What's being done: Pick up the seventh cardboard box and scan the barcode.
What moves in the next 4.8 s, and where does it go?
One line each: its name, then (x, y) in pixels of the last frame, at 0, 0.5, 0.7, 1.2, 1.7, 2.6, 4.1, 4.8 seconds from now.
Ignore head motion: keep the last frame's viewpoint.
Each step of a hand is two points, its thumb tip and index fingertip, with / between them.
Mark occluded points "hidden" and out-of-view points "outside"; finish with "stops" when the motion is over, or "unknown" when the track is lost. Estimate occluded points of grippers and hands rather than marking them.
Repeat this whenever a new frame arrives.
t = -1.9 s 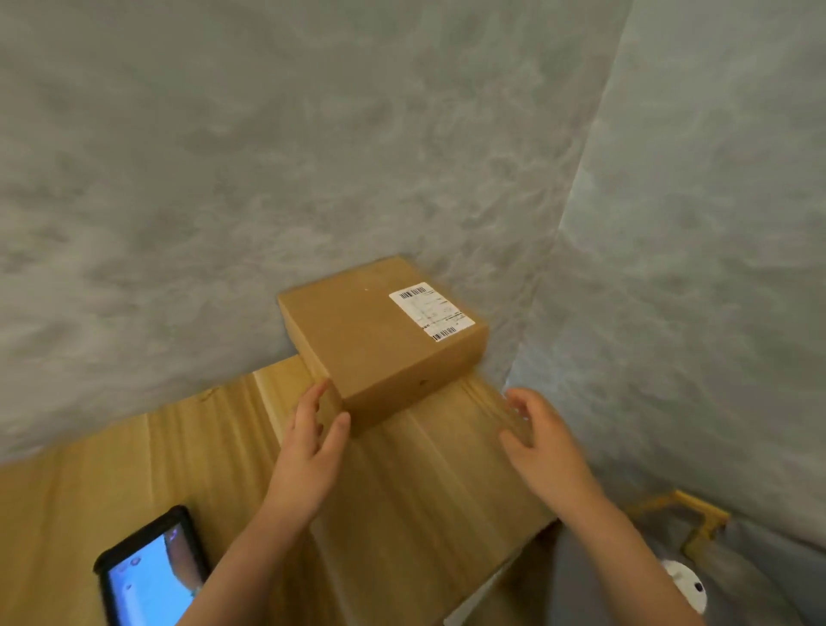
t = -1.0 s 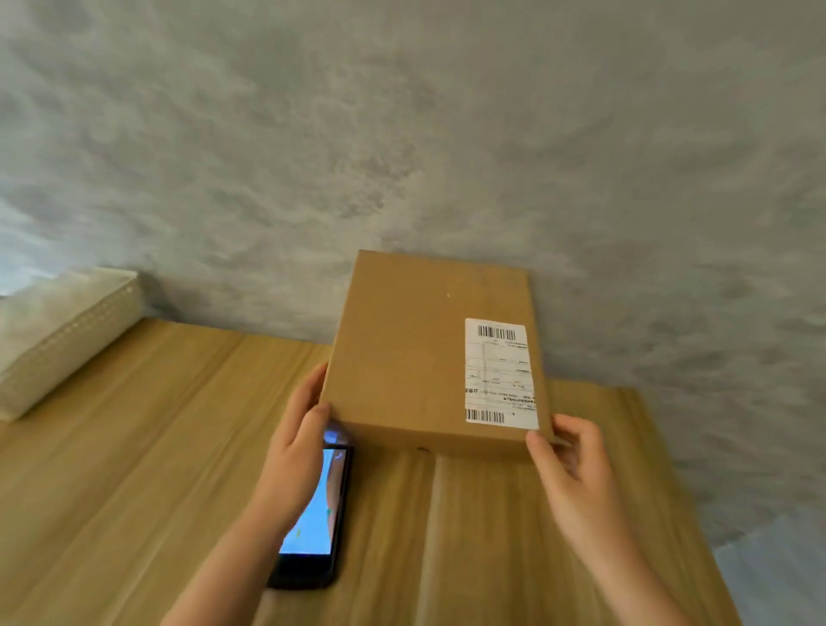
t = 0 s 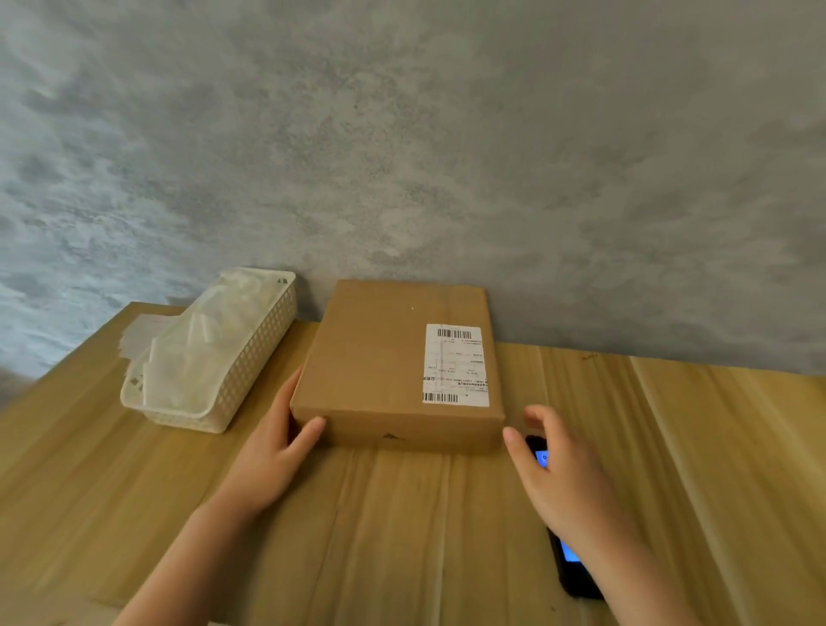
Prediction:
black handheld barcode scanner: (565, 523) (574, 504) (593, 493) (552, 445) (549, 453) (535, 415) (559, 451) (572, 358)
left hand: (326, 413)/(312, 368) (343, 439)/(313, 381) (346, 444)/(311, 384) (348, 439)/(316, 386) (349, 440)/(316, 387) (348, 441)/(318, 392) stops
right hand: (505, 431)/(522, 407) (534, 527)/(599, 487) (559, 517)/(615, 484) (513, 461)/(573, 469) (510, 466)/(574, 479) (489, 431)/(538, 424) (507, 476)/(578, 480) (526, 384)/(576, 375)

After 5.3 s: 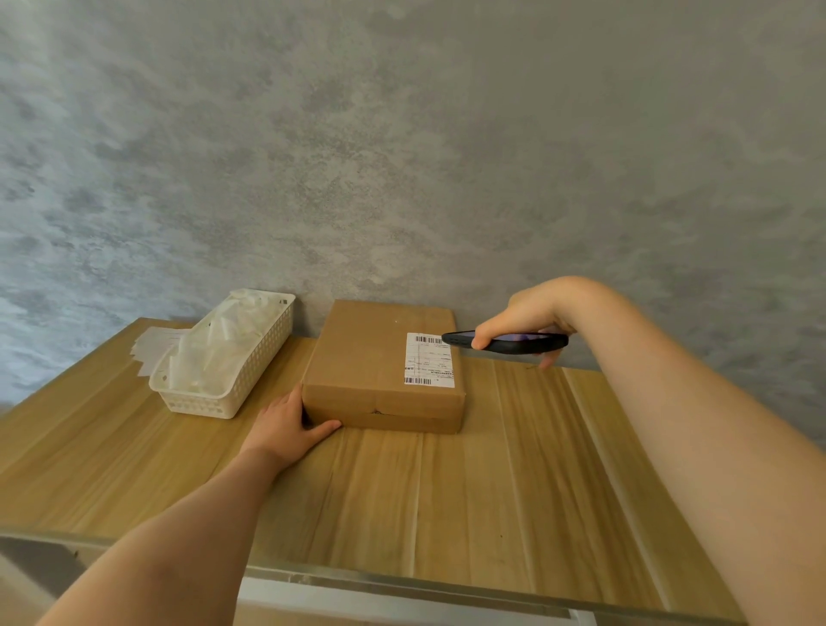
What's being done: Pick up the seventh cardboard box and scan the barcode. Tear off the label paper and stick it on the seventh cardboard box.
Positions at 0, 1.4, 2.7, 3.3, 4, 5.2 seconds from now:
black handheld barcode scanner: (505, 341) (529, 469) stops
white label sticker with red stamp: hidden hidden (148, 359) (246, 353) (348, 384) (311, 380)
left hand: (342, 419)/(317, 381) (226, 440)/(239, 414) (127, 333)/(135, 321) (222, 328)/(223, 319) (297, 390)/(301, 396) (315, 395)/(320, 397)
right hand: (473, 349)/(506, 346) (393, 387)/(407, 358) (213, 353)/(217, 331) (246, 356)/(250, 352) (353, 390)/(347, 383) (320, 391)/(318, 394)

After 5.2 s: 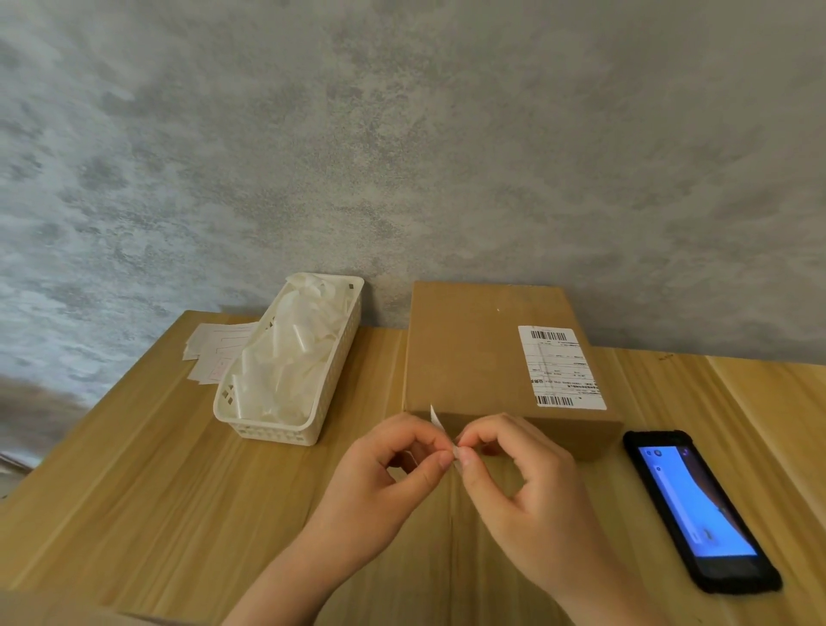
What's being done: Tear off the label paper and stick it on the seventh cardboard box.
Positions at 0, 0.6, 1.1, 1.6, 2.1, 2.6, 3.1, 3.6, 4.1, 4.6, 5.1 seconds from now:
brown cardboard box: (506, 363) (506, 363) (506, 363) (506, 363) (506, 363) (506, 363) (506, 363) (506, 363) (506, 363) (500, 360) (473, 354)
white label sticker with red stamp: (443, 432) (509, 378) (488, 375) (502, 371) (487, 392) (478, 389) (476, 378) (476, 383) (479, 387) (471, 385) (429, 435)
left hand: (453, 457)/(460, 458) (267, 383)/(277, 393) (276, 336)/(263, 345) (312, 325)/(303, 316) (459, 389)/(464, 399) (441, 376)/(449, 385) (446, 364)/(441, 357) (446, 376)/(447, 356) (415, 379)/(421, 358) (391, 366)/(424, 370) (344, 367)/(383, 386)
right hand: (460, 451)/(459, 457) (549, 382)/(537, 381) (520, 378)/(510, 383) (530, 372)/(525, 379) (474, 421)/(469, 422) (507, 390)/(515, 405) (506, 379)/(518, 397) (504, 383)/(511, 362) (567, 378)/(575, 351) (607, 350)/(576, 362) (591, 371)/(556, 388)

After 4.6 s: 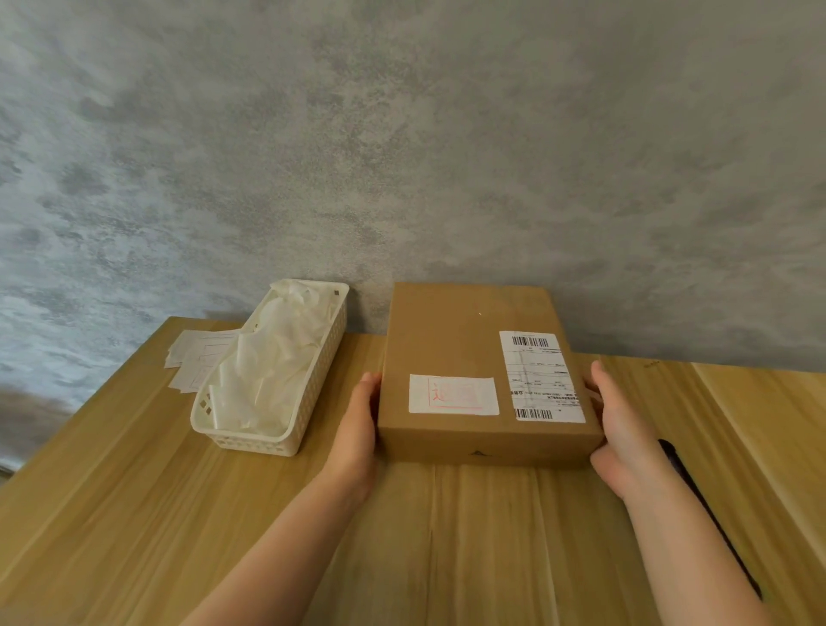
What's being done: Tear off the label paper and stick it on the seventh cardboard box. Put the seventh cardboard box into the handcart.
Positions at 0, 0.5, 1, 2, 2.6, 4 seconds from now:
brown cardboard box: (484, 369) (446, 367) outside outside outside outside
white label sticker with red stamp: (453, 395) (407, 447) outside outside outside outside
left hand: (373, 375)/(407, 379) (322, 378)/(360, 397) outside outside outside outside
right hand: (589, 360)/(559, 371) (571, 382)/(536, 400) (28, 450)/outside outside outside outside

